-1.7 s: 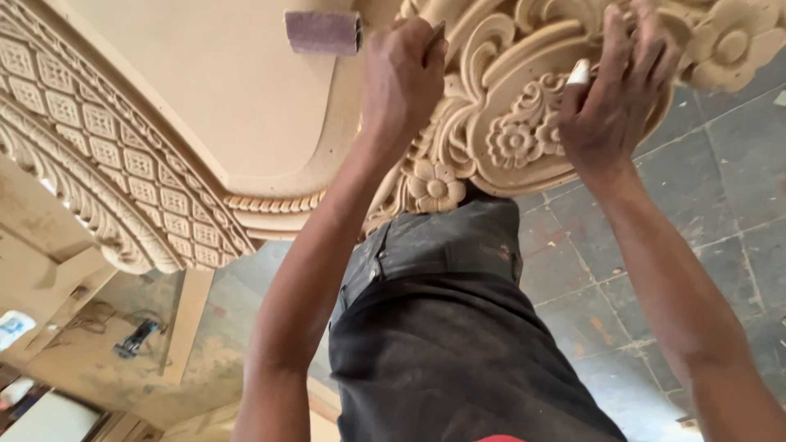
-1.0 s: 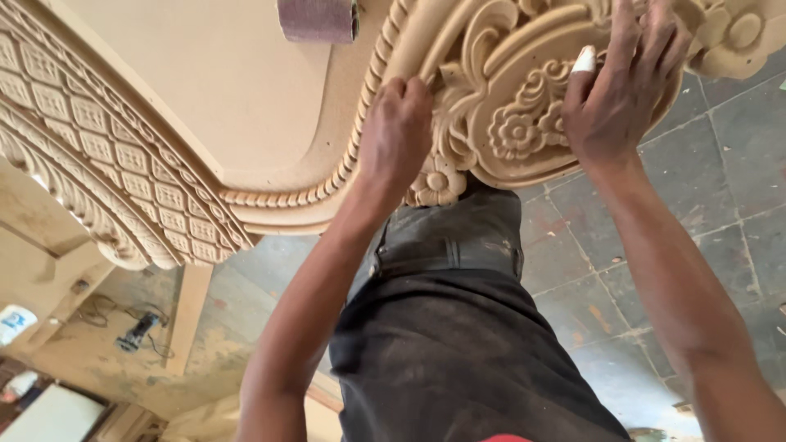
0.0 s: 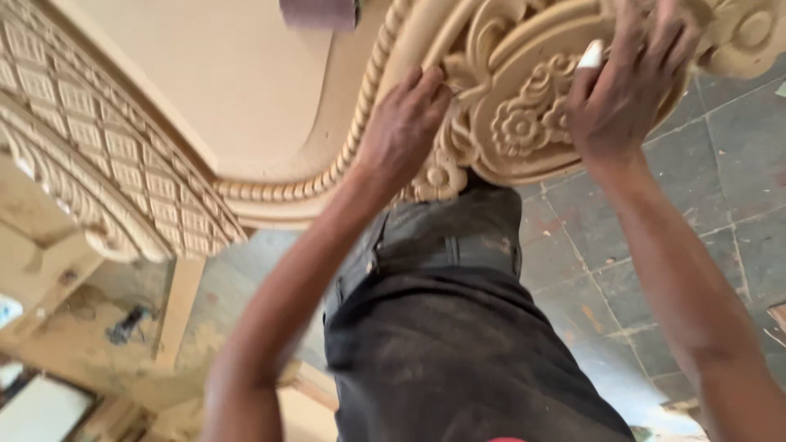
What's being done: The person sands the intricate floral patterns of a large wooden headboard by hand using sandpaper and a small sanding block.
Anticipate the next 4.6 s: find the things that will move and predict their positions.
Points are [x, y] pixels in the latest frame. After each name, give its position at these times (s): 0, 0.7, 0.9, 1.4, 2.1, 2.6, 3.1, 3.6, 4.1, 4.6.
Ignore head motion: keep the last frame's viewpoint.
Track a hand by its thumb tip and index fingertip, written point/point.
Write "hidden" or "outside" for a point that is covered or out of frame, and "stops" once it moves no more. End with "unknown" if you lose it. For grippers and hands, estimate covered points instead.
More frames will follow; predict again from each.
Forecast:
folded maroon sandpaper with green backing: hidden hidden hidden [469, 72] [400, 122] hidden hidden hidden hidden hidden
left hand: [436, 108]/[443, 90] [452, 122]/[453, 106] [457, 117]/[456, 102] [465, 87]/[467, 73] [401, 119]/[395, 112] [413, 106]/[417, 95] [410, 109]/[414, 100] [395, 109]/[403, 106] [389, 155]/[391, 146] [408, 141]/[408, 125]
right hand: [607, 58]/outside [607, 55]/outside [606, 54]/outside [603, 64]/outside [602, 47]/outside [605, 46]/outside [601, 48]/outside [601, 44]/outside [597, 37]/outside [592, 37]/outside

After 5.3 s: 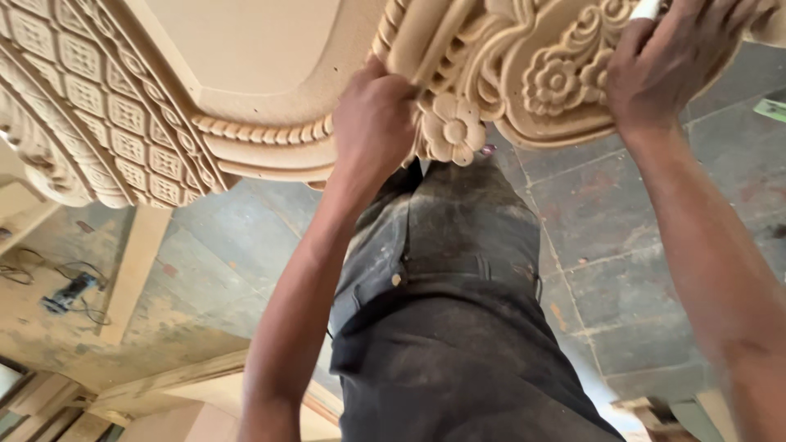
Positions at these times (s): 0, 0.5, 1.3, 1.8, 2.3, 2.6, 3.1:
folded maroon sandpaper with green backing: hidden hidden [486, 76] [552, 147] [649, 121] [685, 94] [684, 79]
left hand: [408, 99]/[413, 93] [411, 126]/[417, 105] [471, 111]/[465, 107] [288, 111]/[283, 96] [386, 81]/[380, 56] [410, 60]/[408, 22] [419, 55]/[415, 19]
right hand: [661, 15]/outside [651, 10]/outside [501, 103]/[492, 64] [554, 149]/[552, 128] [658, 137]/[662, 108] [691, 95]/[690, 81] [708, 77]/[692, 73]

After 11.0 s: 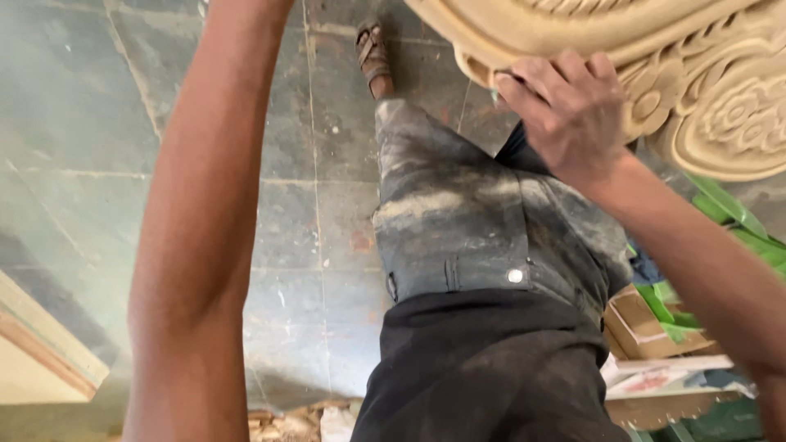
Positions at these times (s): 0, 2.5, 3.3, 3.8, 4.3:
folded maroon sandpaper with green backing: [506, 83] hidden [563, 157] [636, 191] [634, 195]
right hand: [514, 90]/[510, 79] [547, 101]/[542, 80] [570, 157]/[570, 145] [655, 172]/[653, 177] [651, 182]/[647, 183]

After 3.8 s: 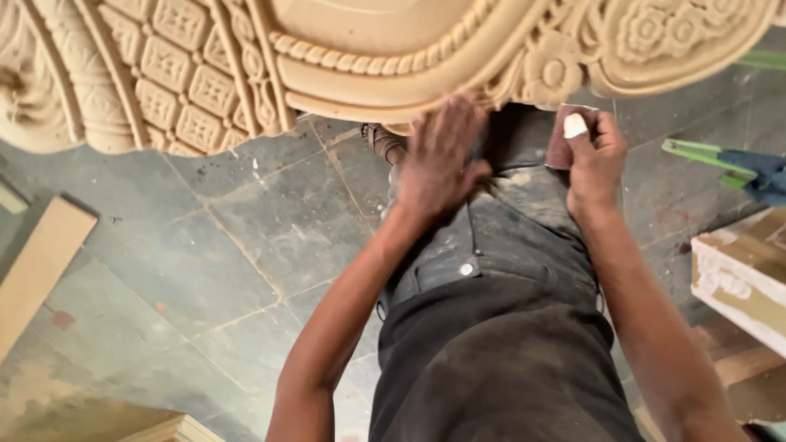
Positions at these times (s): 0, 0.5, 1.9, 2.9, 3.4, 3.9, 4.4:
folded maroon sandpaper with green backing: [569, 138] [571, 141] [478, 153] [432, 154] [427, 151] [372, 148] [332, 180]
left hand: [493, 165]/[484, 107] [441, 172]/[455, 150] [469, 198]/[475, 150] [432, 172]/[410, 163] [427, 176]/[434, 150] [373, 164]/[350, 133] [328, 190]/[318, 175]
right hand: [573, 115]/[576, 119] [576, 124]/[577, 126] [482, 165]/[474, 133] [461, 152]/[456, 129] [440, 155]/[409, 139] [375, 181]/[363, 129] [334, 196]/[320, 163]

